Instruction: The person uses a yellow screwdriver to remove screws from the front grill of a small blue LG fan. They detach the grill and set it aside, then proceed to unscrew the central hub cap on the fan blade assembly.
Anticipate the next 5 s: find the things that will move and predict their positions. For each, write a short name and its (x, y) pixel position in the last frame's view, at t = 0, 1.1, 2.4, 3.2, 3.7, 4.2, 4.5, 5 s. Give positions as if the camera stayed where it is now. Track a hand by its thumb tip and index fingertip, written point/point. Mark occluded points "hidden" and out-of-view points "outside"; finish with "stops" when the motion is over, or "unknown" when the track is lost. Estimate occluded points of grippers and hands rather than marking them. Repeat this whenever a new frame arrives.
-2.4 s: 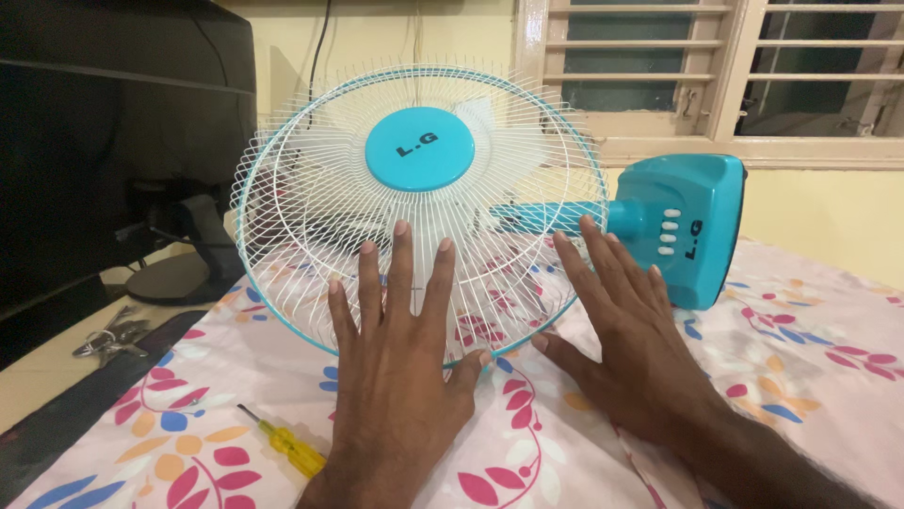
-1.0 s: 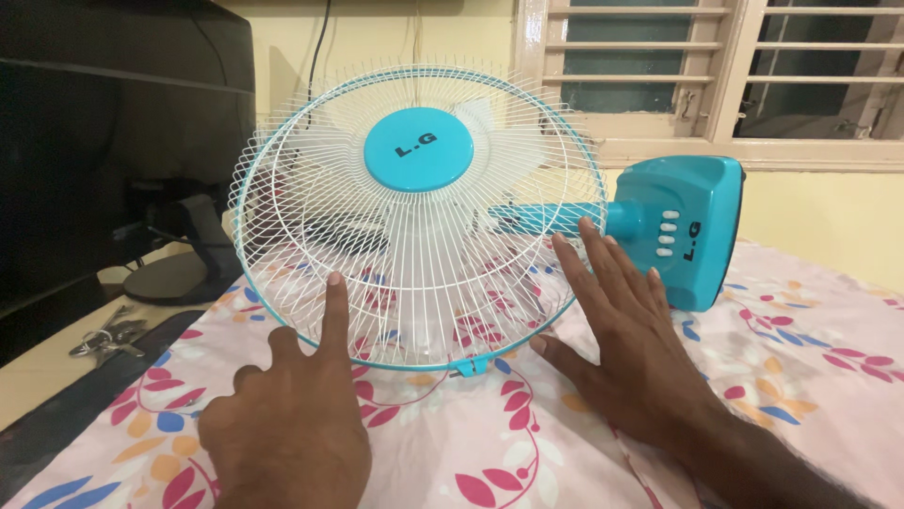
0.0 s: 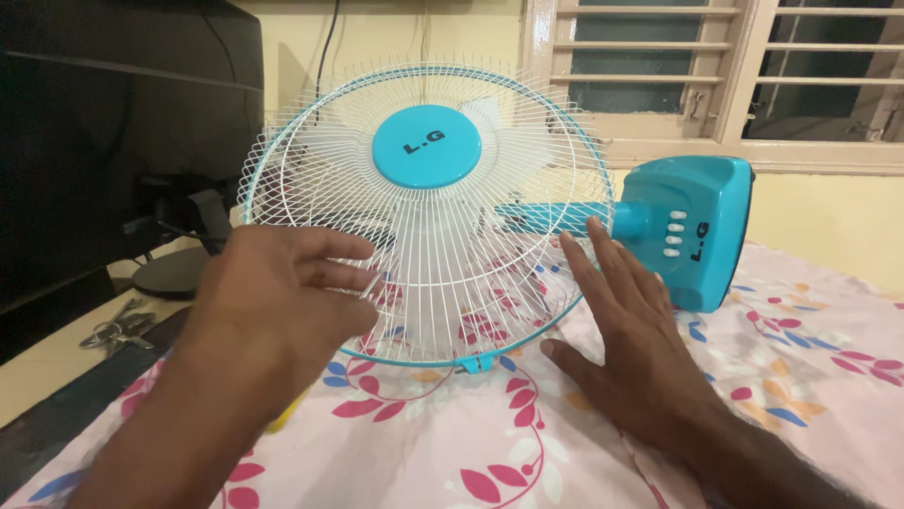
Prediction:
blue LG table fan: (480, 218) (485, 215) (577, 216) (555, 211) (558, 217) (558, 217) (555, 215) (549, 211)
yellow screwdriver: (284, 416) (292, 355) (380, 333) (385, 326) (490, 289) (571, 310) (556, 305) (521, 299)
blue plastic grill ring: (429, 216) (432, 213) (524, 214) (509, 205) (514, 211) (514, 211) (509, 208) (505, 199)
left hand: (365, 318)/(362, 264) (253, 213)/(306, 264) (421, 218)/(411, 263) (389, 223)/(369, 282) (461, 214)/(498, 211) (517, 322)/(525, 345) (468, 297)/(467, 324) (468, 271)/(457, 309)
right hand: (549, 352)/(560, 231) (668, 267)/(685, 265) (761, 264)/(798, 264) (736, 308)/(832, 285) (566, 328)/(552, 316) (612, 335)/(607, 349) (590, 325)/(582, 343) (572, 316)/(556, 309)

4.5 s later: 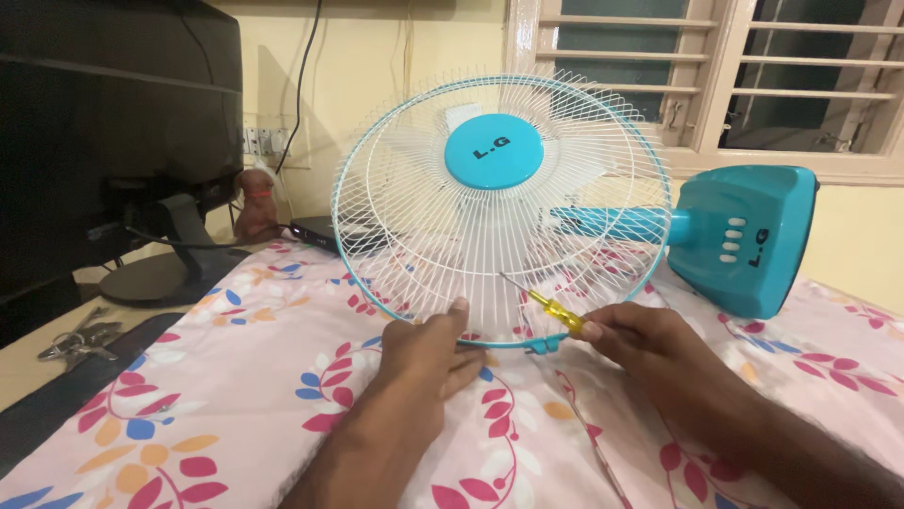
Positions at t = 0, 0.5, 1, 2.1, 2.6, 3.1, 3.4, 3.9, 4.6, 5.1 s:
yellow screwdriver: (552, 307) (520, 301) (575, 321) (565, 326) (561, 328) (558, 319) (563, 318) (574, 316) stops
left hand: (461, 300)/(459, 328) (462, 275)/(449, 312) (475, 293)/(461, 291) (474, 317)/(462, 285) (474, 321)/(455, 296) (476, 320)/(434, 289) (481, 313)/(411, 279) (495, 309)/(495, 312) stops
right hand: (583, 327)/(574, 345) (565, 318)/(549, 312) (588, 326)/(590, 332) (587, 320)/(587, 352) (577, 321)/(581, 352) (577, 329)/(572, 311) (569, 327)/(572, 320) (591, 317)/(587, 338) (586, 315)/(583, 347) (577, 321)/(575, 332)

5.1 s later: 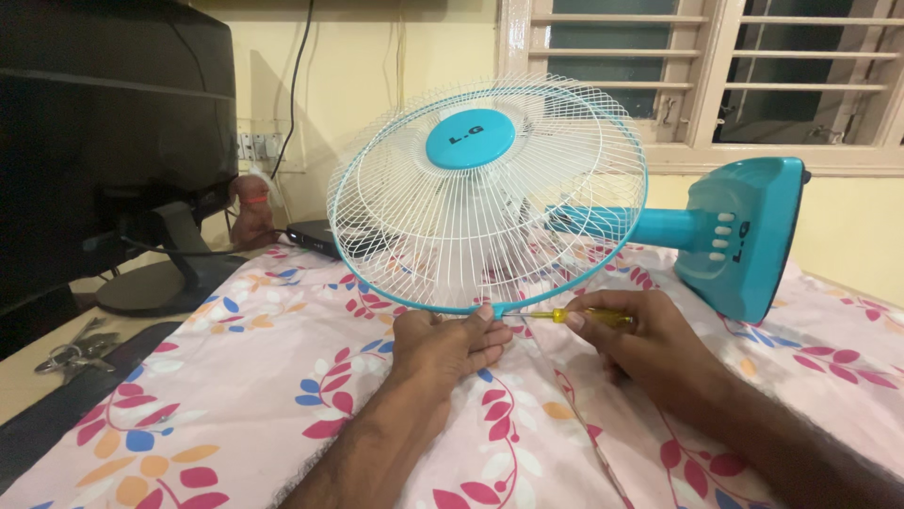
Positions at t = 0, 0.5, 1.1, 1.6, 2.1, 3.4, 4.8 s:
right hand: (570, 320)/(568, 331) (558, 299)/(560, 346) (552, 310)/(568, 331) (545, 297)/(559, 306) (551, 312)/(565, 290) (562, 308)/(573, 291) (574, 311)/(580, 302)

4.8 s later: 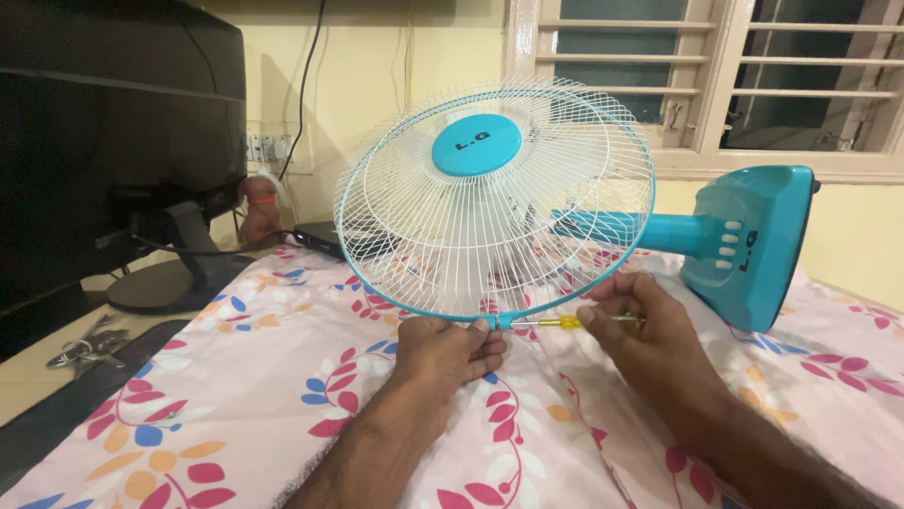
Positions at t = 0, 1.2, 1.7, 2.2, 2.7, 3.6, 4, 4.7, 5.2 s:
yellow screwdriver: (575, 322) (579, 322) (589, 316) (589, 312) (593, 322) (593, 321) (594, 315) (596, 317) (596, 322)
left hand: (485, 322)/(492, 329) (486, 324)/(493, 328) (496, 328)/(505, 337) (509, 331)/(516, 347) (510, 332)/(515, 350) stops
right hand: (585, 315)/(591, 306) (591, 329)/(592, 304) (617, 295)/(617, 282) (617, 301)/(626, 291) (612, 302)/(608, 302) (610, 296)/(617, 298) (618, 305)/(614, 301) (630, 303)/(630, 303) (633, 310)/(637, 298)

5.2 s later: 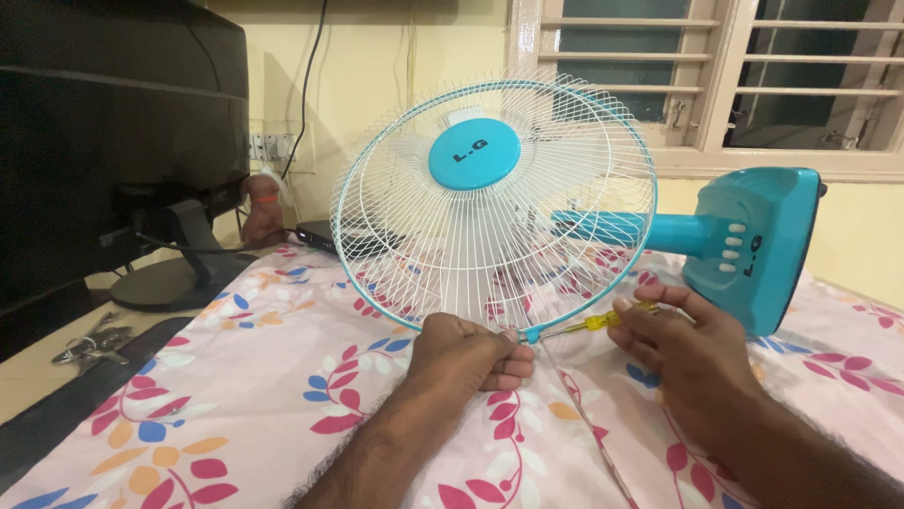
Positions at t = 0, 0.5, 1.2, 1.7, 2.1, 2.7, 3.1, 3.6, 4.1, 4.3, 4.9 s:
yellow screwdriver: (597, 321) (646, 345) (664, 329) (652, 305) (654, 301) (650, 326) (644, 329) (625, 319) (584, 296) stops
blue plastic grill ring: (496, 209) (496, 210) (497, 209) (496, 205) (496, 170) (499, 205) (497, 216) (506, 257) (509, 238) (508, 243) (507, 258)
left hand: (513, 337)/(518, 352) (438, 311)/(454, 321) (404, 300)/(368, 310) (432, 301)/(395, 287) (426, 302)/(400, 281) (462, 271)/(419, 254) (532, 341)/(518, 307) (521, 312)/(507, 289) (514, 317)/(501, 297) (516, 317)/(500, 293) (519, 323)/(509, 296)
right hand: (634, 309)/(638, 296) (655, 298)/(643, 295) (623, 266)/(624, 281) (604, 276)/(610, 282) (608, 276)/(638, 247) (608, 269)/(624, 258) (610, 271)/(620, 262) (651, 277)/(629, 277) (631, 283)/(622, 288) stops

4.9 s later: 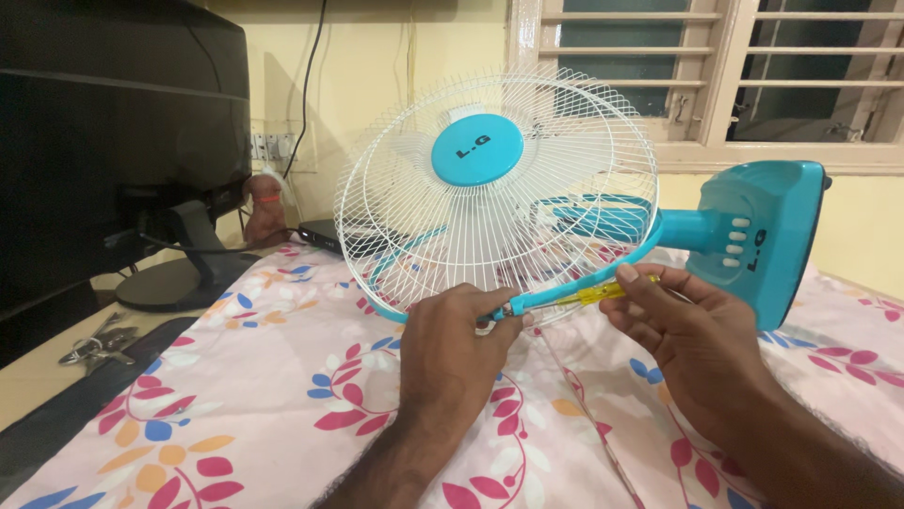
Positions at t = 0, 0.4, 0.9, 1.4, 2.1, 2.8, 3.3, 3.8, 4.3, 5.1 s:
right hand: (634, 275)/(627, 280) (633, 277)/(625, 280) (631, 280)/(625, 280) (640, 285)/(642, 267) (643, 275)/(638, 267) (640, 286)/(635, 259) (644, 279)/(635, 256) (648, 287)/(634, 257) (634, 286)/(631, 234) (644, 287)/(636, 256)

